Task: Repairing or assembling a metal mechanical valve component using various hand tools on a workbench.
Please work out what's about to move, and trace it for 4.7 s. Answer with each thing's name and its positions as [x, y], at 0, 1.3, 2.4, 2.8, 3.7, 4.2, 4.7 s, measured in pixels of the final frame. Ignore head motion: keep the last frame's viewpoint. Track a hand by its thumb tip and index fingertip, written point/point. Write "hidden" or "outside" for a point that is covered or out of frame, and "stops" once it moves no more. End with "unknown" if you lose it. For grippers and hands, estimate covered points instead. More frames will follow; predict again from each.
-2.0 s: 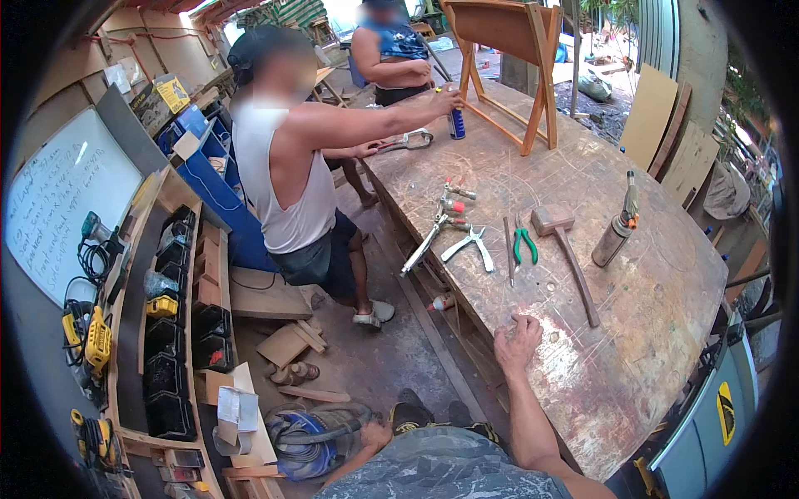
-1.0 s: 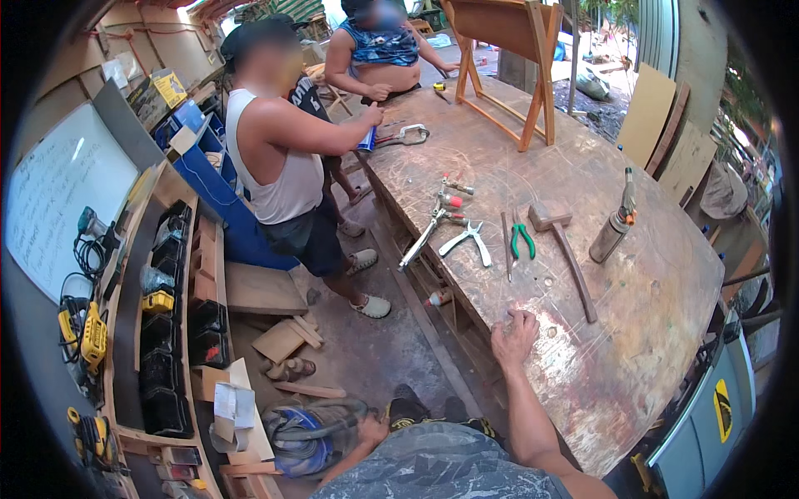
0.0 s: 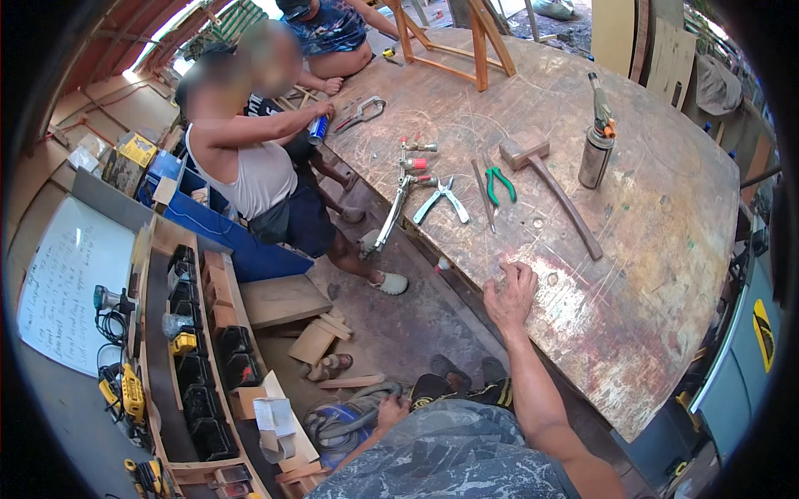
silver locking pliers: [392, 215] [392, 215] [392, 215] [392, 215] [399, 204] stops
left hand: [409, 401]/[399, 396] [404, 402]/[401, 407] [406, 378]/[403, 392] [366, 277]/[374, 281] [410, 230]/[406, 226] stops
right hand: [493, 282]/[504, 263] [495, 284]/[504, 266] [506, 291]/[514, 271] [497, 295]/[514, 269] [519, 286]/[532, 280] stops

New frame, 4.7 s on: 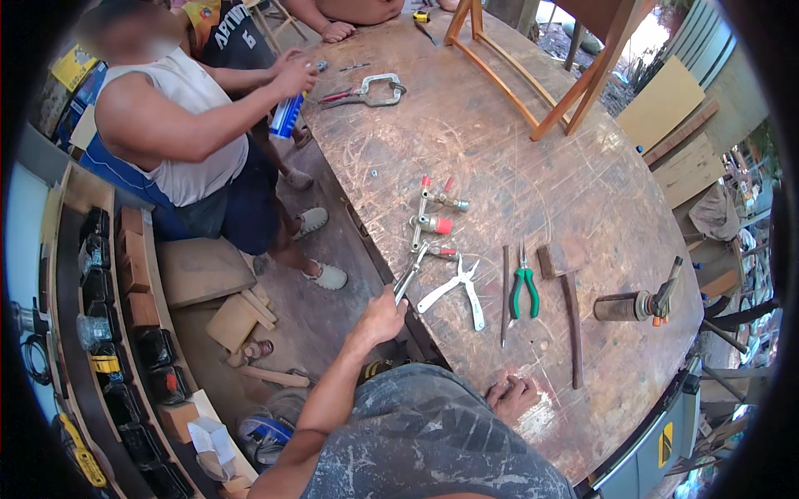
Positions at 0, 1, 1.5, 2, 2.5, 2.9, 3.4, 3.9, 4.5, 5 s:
small square metal valve part: hidden hidden hidden hidden [477, 188] [509, 231] [500, 230] [502, 230] [504, 230] [508, 227]
silver locking pliers: [408, 276] [409, 276] [410, 276] [411, 276] [404, 284] [401, 291] stops
right hand: [499, 385]/[513, 378] [500, 381]/[513, 377] [501, 379]/[513, 378] [504, 380]/[520, 375] [504, 221]/[509, 209] [513, 231]/[511, 211] [509, 228]/[508, 218] [518, 232]/[501, 221] [513, 240]/[509, 217] [508, 299]/[524, 295]

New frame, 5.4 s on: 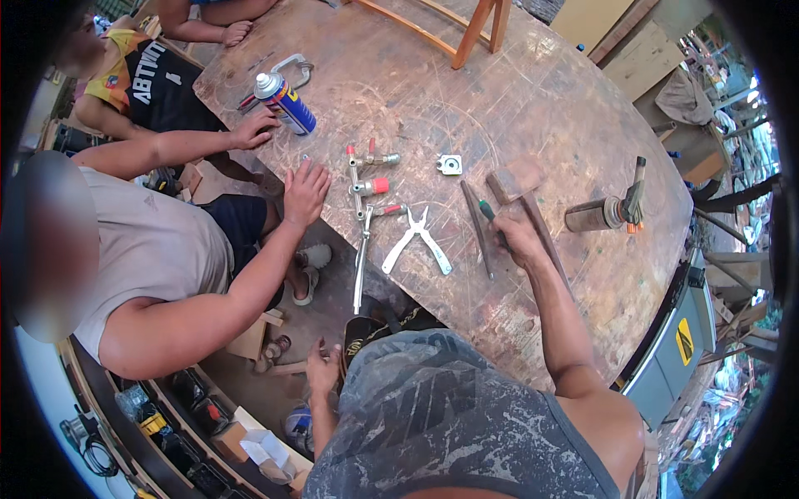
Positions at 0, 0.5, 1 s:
green-handled pliers: [488, 212] [481, 177] [474, 162]
left hand: [338, 347]/[320, 337] [336, 352]/[320, 343] [350, 362]/[335, 353]
right hand: [489, 222]/[489, 228] [509, 210]/[503, 187] [515, 185]/[501, 170]

